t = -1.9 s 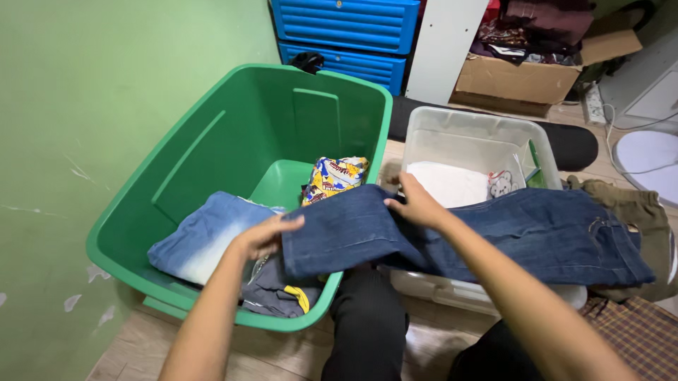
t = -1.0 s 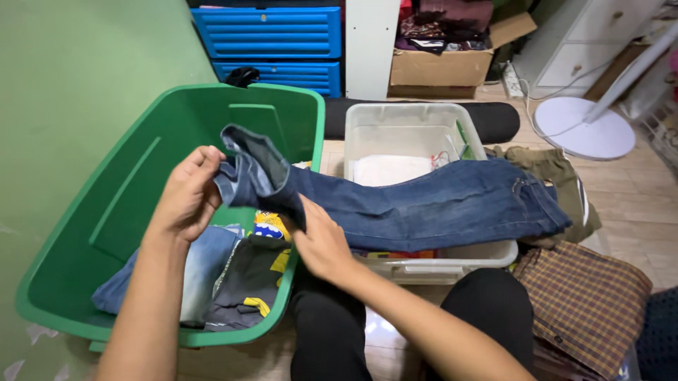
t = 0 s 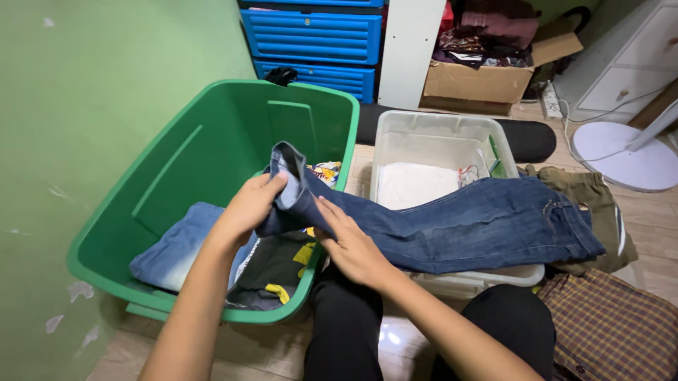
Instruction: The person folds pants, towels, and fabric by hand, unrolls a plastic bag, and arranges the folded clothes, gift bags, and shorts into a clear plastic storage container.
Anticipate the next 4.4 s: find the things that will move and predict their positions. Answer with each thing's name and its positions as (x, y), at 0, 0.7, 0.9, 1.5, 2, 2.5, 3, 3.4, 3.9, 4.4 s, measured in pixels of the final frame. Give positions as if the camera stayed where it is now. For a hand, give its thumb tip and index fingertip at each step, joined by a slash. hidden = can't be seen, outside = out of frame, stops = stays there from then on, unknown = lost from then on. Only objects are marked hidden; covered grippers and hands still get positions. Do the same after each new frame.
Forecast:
dark blue jeans: (434, 233) (429, 233) (432, 232) (425, 234) (427, 237) (427, 237) (427, 238) (427, 237) (422, 230) (414, 227)
left hand: (285, 172)/(299, 184) (263, 171)/(290, 178) (268, 175)/(292, 186) (219, 202)/(273, 208) (255, 210)/(273, 201) (266, 216)/(276, 199) (262, 217)/(273, 207) (263, 216)/(272, 212) (240, 201)/(256, 199) (238, 192)/(248, 191)
right hand: (320, 238)/(316, 199) (286, 241)/(299, 196) (269, 266)/(307, 185) (291, 245)/(286, 189) (271, 216)/(276, 186) (283, 176)/(286, 176) (270, 189)/(270, 189) (263, 192)/(267, 191) (250, 176)/(257, 166) (281, 248)/(261, 190)

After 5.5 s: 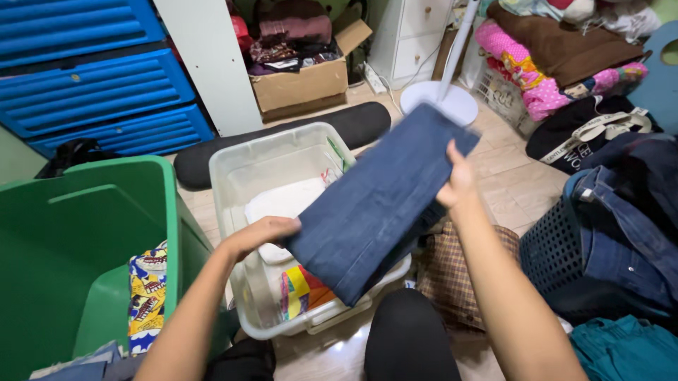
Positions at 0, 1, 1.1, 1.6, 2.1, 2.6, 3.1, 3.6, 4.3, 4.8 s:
dark blue jeans: (381, 201) (396, 184) (410, 165) (452, 165) (484, 205) outside (449, 321) (399, 319) (407, 258) (289, 182)
left hand: (293, 221)/(306, 234) (354, 186)/(355, 147) (371, 177)/(367, 111) (443, 44)/(433, 28) (463, 190)/(469, 164) (436, 349)/(445, 345) (370, 335)/(388, 322) (360, 340)/(363, 334) (376, 241)/(362, 218) (256, 171)/(259, 168)
right hand: (451, 140)/(423, 138) (427, 195)/(421, 170) (443, 154)/(439, 130) (524, 45)/(509, 26) (540, 196)/(528, 159) outside (503, 312)/(499, 294) (424, 274)/(448, 262) (439, 235)/(442, 228) (330, 183)/(319, 190)

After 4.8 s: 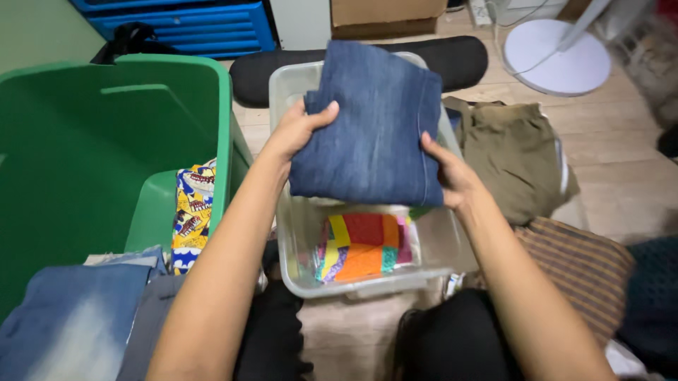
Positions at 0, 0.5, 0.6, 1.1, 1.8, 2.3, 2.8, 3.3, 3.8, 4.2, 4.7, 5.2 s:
dark blue jeans: (371, 127) (415, 183) (414, 192) (417, 184) (419, 188) (415, 189) (414, 188) (416, 187) (521, 105) (524, 143) (533, 144) (533, 144)
white plastic bag: (351, 168) (351, 168) (351, 168) (350, 162) (353, 142) (351, 149) (351, 163) (353, 157) (360, 154) (374, 150) (387, 143) (399, 164)
left hand: (337, 105)/(338, 101) (346, 193)/(322, 196) (333, 194)/(318, 198) (342, 184)/(315, 187) (378, 170)/(356, 150) (355, 172)/(346, 157) (340, 181)/(316, 195) (342, 166)/(317, 187) (341, 150)/(330, 152) (336, 125)/(341, 129) (354, 119)/(349, 117) (362, 149)/(339, 108)
right hand: (424, 138)/(402, 144) (428, 188)/(439, 162) (430, 196)/(442, 171) (432, 194)/(449, 176) (433, 195)/(453, 177) (434, 196)/(455, 184) (431, 196)/(451, 178) (433, 196)/(451, 179) (541, 141)/(540, 129) (531, 170)/(563, 176) (372, 200)/(404, 127) (440, 148)/(431, 131)

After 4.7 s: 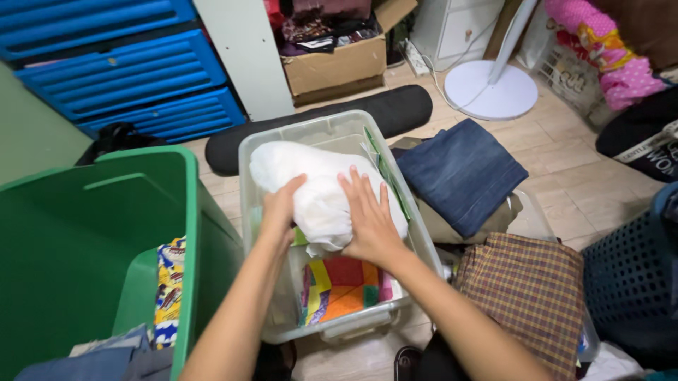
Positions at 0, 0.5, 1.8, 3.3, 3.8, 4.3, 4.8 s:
white plastic bag: (323, 196) (342, 209) (344, 233) (348, 245) (358, 250) (384, 248) (386, 267)
cream towel: hidden hidden hidden hidden hidden (366, 241) (379, 253)
left hand: (303, 177)/(302, 176) (307, 204)/(282, 172) (316, 218)/(334, 209) (289, 222)/(293, 215) (306, 228)/(296, 213) (312, 264)/(325, 225) (322, 290)/(333, 225)
right hand: (329, 246)/(342, 179) (384, 189)/(375, 175) (365, 208)/(360, 207) (419, 195)/(410, 200) (429, 207)/(433, 209) (452, 214)/(461, 205) (409, 279)/(398, 240)

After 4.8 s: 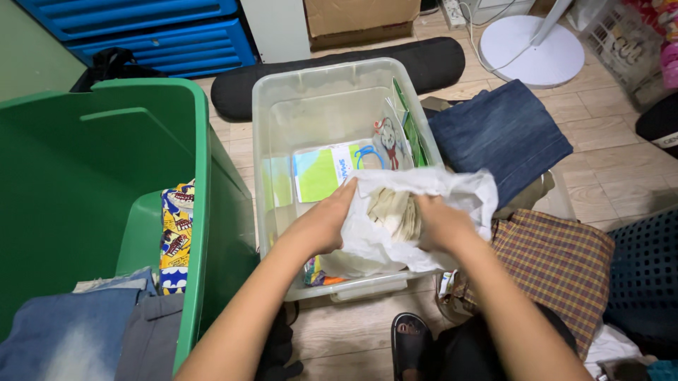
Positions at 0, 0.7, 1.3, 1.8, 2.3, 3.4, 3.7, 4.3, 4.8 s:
white plastic bag: (403, 228) (385, 224) (374, 216) (365, 201) (386, 187) (339, 155) (345, 169) (335, 203) (324, 205)
cream towel: (394, 212) (386, 221) hidden hidden (359, 179) (501, 90) (508, 86) (416, 110) (425, 112)
left hand: (335, 244)/(352, 177) (312, 237)/(326, 166) (308, 229)/(321, 205) (297, 234)/(290, 174) (309, 141)/(298, 130) (199, 138)/(186, 138) (298, 145)/(255, 101) (342, 244)/(331, 229) (308, 219)/(308, 215)
right hand: (424, 242)/(416, 200) (408, 249)/(404, 211) (364, 238)/(351, 222) (369, 189)/(364, 184) (442, 149)/(423, 137) (561, 121)/(538, 96) (552, 114)/(539, 93) (460, 107)/(476, 95) (475, 101)/(495, 91)

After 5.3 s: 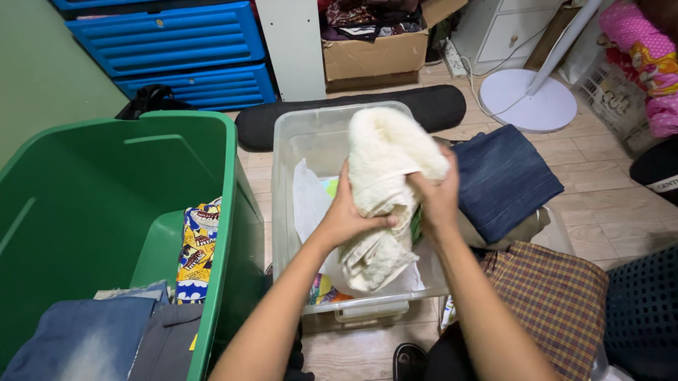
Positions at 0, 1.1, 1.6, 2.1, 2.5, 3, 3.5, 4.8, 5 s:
cream towel: (383, 196) (355, 227) (355, 229) (340, 269) (352, 242) (435, 191) (444, 147) (372, 225) (368, 209)
left hand: (390, 222)/(351, 158) (247, 164)/(272, 155) (251, 169)/(272, 162) (278, 177)/(300, 170) (303, 182)/(304, 175) (340, 243)/(339, 225) (252, 124)/(246, 111) (376, 146)/(367, 135) (354, 149)/(348, 138)
right hand: (407, 170)/(428, 147) (473, 145)/(445, 145) (458, 158)/(455, 159) (335, 277)/(340, 196) (395, 165)/(385, 142) (567, 10)/outside outside (407, 140)/(378, 145) (386, 143)/(383, 144)

